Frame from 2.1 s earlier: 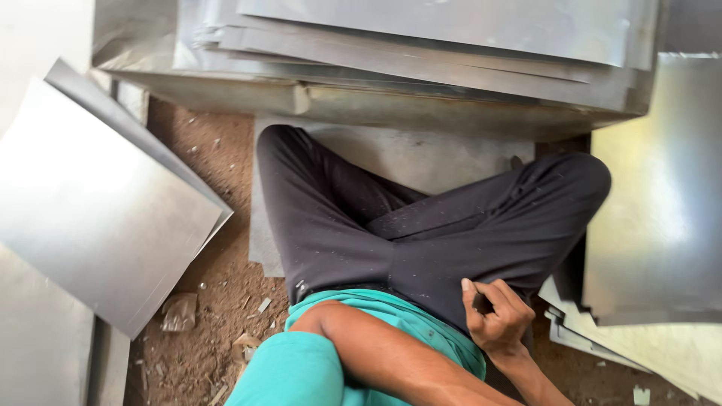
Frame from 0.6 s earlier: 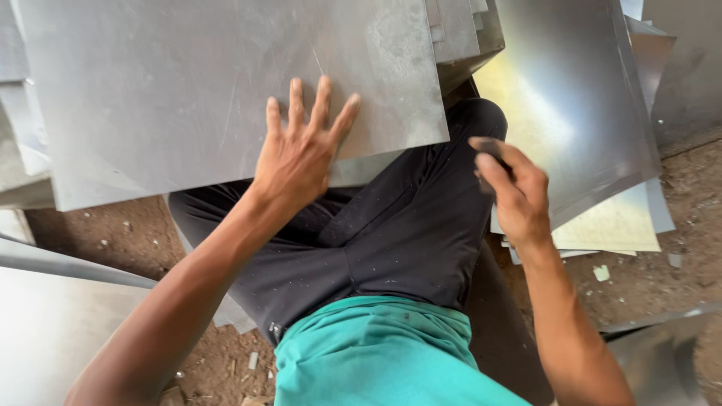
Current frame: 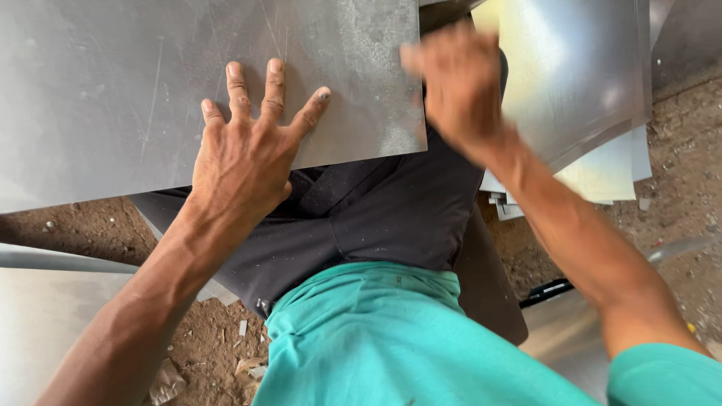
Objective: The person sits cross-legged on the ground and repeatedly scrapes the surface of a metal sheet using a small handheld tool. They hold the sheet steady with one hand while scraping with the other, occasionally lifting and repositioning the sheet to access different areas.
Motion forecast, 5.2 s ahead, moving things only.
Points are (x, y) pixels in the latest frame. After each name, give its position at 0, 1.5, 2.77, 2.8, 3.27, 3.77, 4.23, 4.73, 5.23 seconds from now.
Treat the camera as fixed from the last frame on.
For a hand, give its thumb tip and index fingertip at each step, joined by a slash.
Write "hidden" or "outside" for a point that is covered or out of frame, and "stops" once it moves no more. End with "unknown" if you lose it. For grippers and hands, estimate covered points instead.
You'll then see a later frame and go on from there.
small dark metal scribing tool: hidden (486, 121) hidden hidden (482, 94) (457, 105) (434, 114) (493, 95) (343, 189)
rectangular grey metal sheet: (192, 73) (238, 94) (171, 91) (170, 89) (201, 105) (177, 132) (223, 112) (217, 122) (221, 120)
left hand: (281, 160)/(325, 91) (318, 156)/(365, 76) (248, 128)/(287, 82) (248, 130)/(286, 84) (215, 215)/(237, 107) (244, 153)/(278, 92) (272, 166)/(319, 80) (269, 161)/(318, 83) (278, 154)/(320, 81)
right hand: (402, 35)/(379, 40) (503, 125)/(496, 108) (366, 28)/(365, 28) (366, 28)/(365, 28) (476, 77)/(452, 66) (330, 107)/(321, 103) (433, 114)/(435, 103) (470, 72)/(471, 69) (361, 162)/(361, 143)

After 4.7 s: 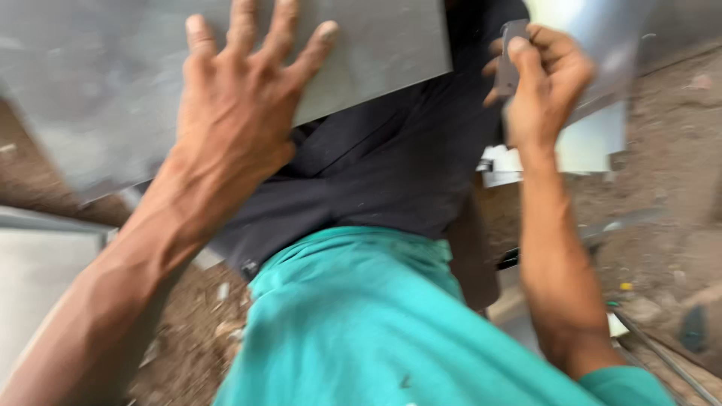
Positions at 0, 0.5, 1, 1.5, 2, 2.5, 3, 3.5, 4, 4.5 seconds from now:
small dark metal scribing tool: (511, 56) (350, 148) (367, 119) (396, 99) (428, 75) (469, 46) (443, 77) (420, 104) (495, 83) (424, 133)
rectangular grey metal sheet: (203, 62) (209, 60) (201, 58) (126, 61) (114, 36) (152, 49) (165, 59) (196, 59) (214, 55) (209, 55)
left hand: (263, 113)/(324, 26) (275, 105)/(328, 23) (264, 98)/(320, 27) (235, 96)/(279, 40) (202, 110)/(257, 61) (229, 113)/(281, 48) (226, 121)/(276, 45) (257, 125)/(302, 28) (271, 88)/(332, 30) (287, 96)/(344, 30)
right hand: (491, 29)/(490, 26) (371, 120)/(374, 99) (370, 123)/(373, 109) outside (343, 91)/(331, 90) (462, 37)/(463, 11) (379, 143)/(393, 152) (391, 82)/(395, 75) (501, 101)/(489, 85) (415, 118)/(419, 105)

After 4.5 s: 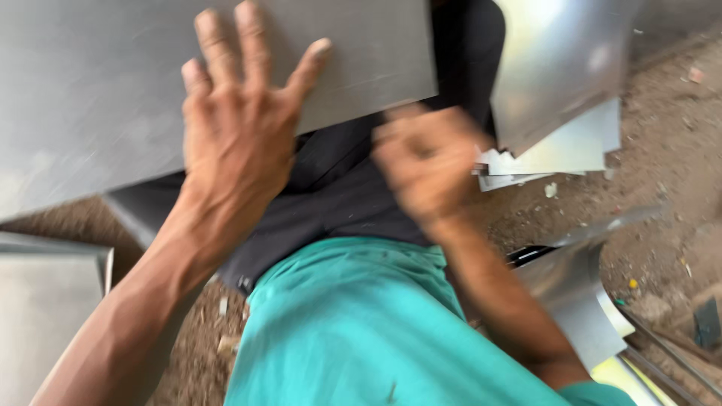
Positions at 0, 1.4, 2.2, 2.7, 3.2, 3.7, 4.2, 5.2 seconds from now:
small dark metal scribing tool: (413, 138) hidden hidden (454, 94) (498, 79) (425, 127) (381, 50) hidden
rectangular grey metal sheet: (186, 73) (118, 55) (171, 82) (226, 79) (220, 77) (214, 84) (111, 91) (107, 102)
left hand: (270, 109)/(323, 39) (228, 103)/(261, 57) (228, 109)/(285, 37) (304, 145)/(341, 41) (296, 127)/(338, 35) (299, 119)/(338, 35) (159, 127)/(226, 74) (187, 141)/(229, 73)
right hand: (403, 123)/(405, 110) (343, 133)/(346, 133) unknown

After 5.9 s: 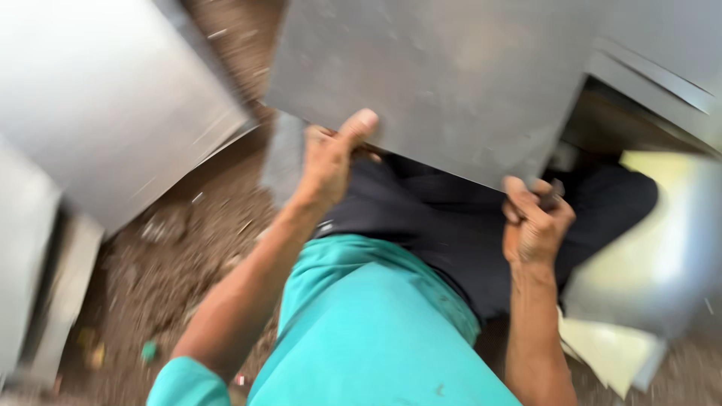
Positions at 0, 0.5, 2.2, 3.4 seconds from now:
small dark metal scribing tool: (549, 195) (262, 118) hidden (570, 181)
rectangular grey metal sheet: (434, 68) (109, 85) (237, 127) (237, 127)
rectangular grey metal sheet: (668, 39) (668, 39) (444, 53) (464, 80)
left hand: (372, 101)/(372, 114) (115, 158)/(131, 171) (435, 151)/(515, 125) (495, 160)/(567, 121)
right hand: (508, 178)/(529, 196) (201, 96)/(226, 112) unknown

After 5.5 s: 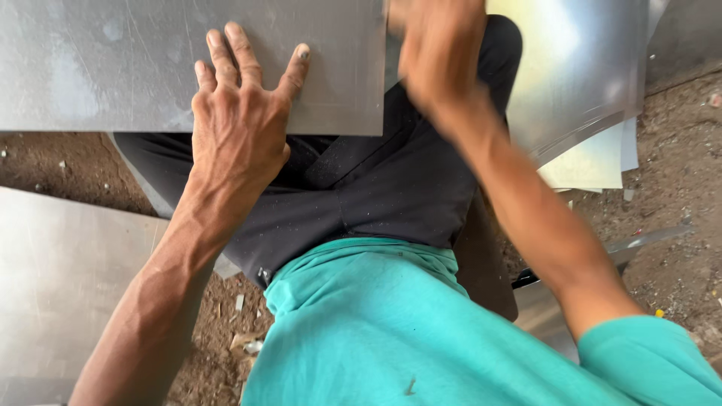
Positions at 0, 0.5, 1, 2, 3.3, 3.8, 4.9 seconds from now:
small dark metal scribing tool: hidden (469, 58) hidden hidden (493, 84) (347, 156) hidden
rectangular grey metal sheet: (180, 56) (204, 75) (183, 117) (193, 121) (230, 100) (224, 99) (153, 101)
left hand: (262, 105)/(303, 42) (224, 176)/(241, 77) (250, 154)/(279, 99) (259, 160)/(285, 99) (294, 151)/(326, 73) (288, 148)/(317, 76) (237, 149)/(267, 98)

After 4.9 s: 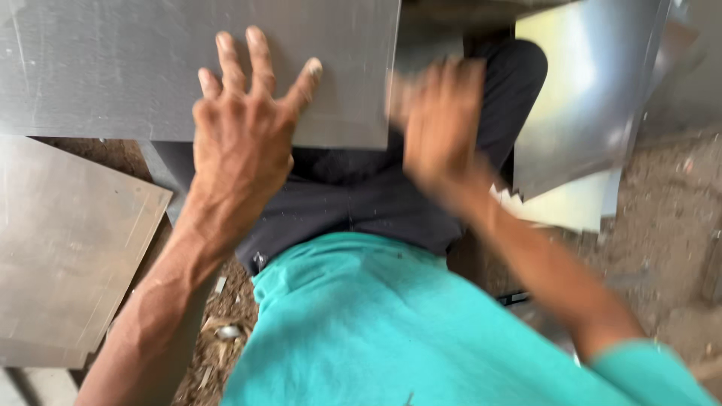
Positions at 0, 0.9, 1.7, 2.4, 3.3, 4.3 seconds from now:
small dark metal scribing tool: hidden hidden (449, 122) (400, 148) hidden hidden
rectangular grey metal sheet: (186, 62) (231, 58) (283, 57) (276, 66) (216, 47) (185, 94)
left hand: (261, 127)/(302, 82) (290, 124)/(340, 76) (343, 115)/(392, 59) (338, 115)/(390, 51) (288, 81)/(336, 35) (237, 137)/(280, 82)
right hand: (458, 69)/(446, 70) (440, 30)/(445, 38) (435, 107)/(441, 112) (403, 130)/(411, 121) (428, 93)/(414, 91) unknown

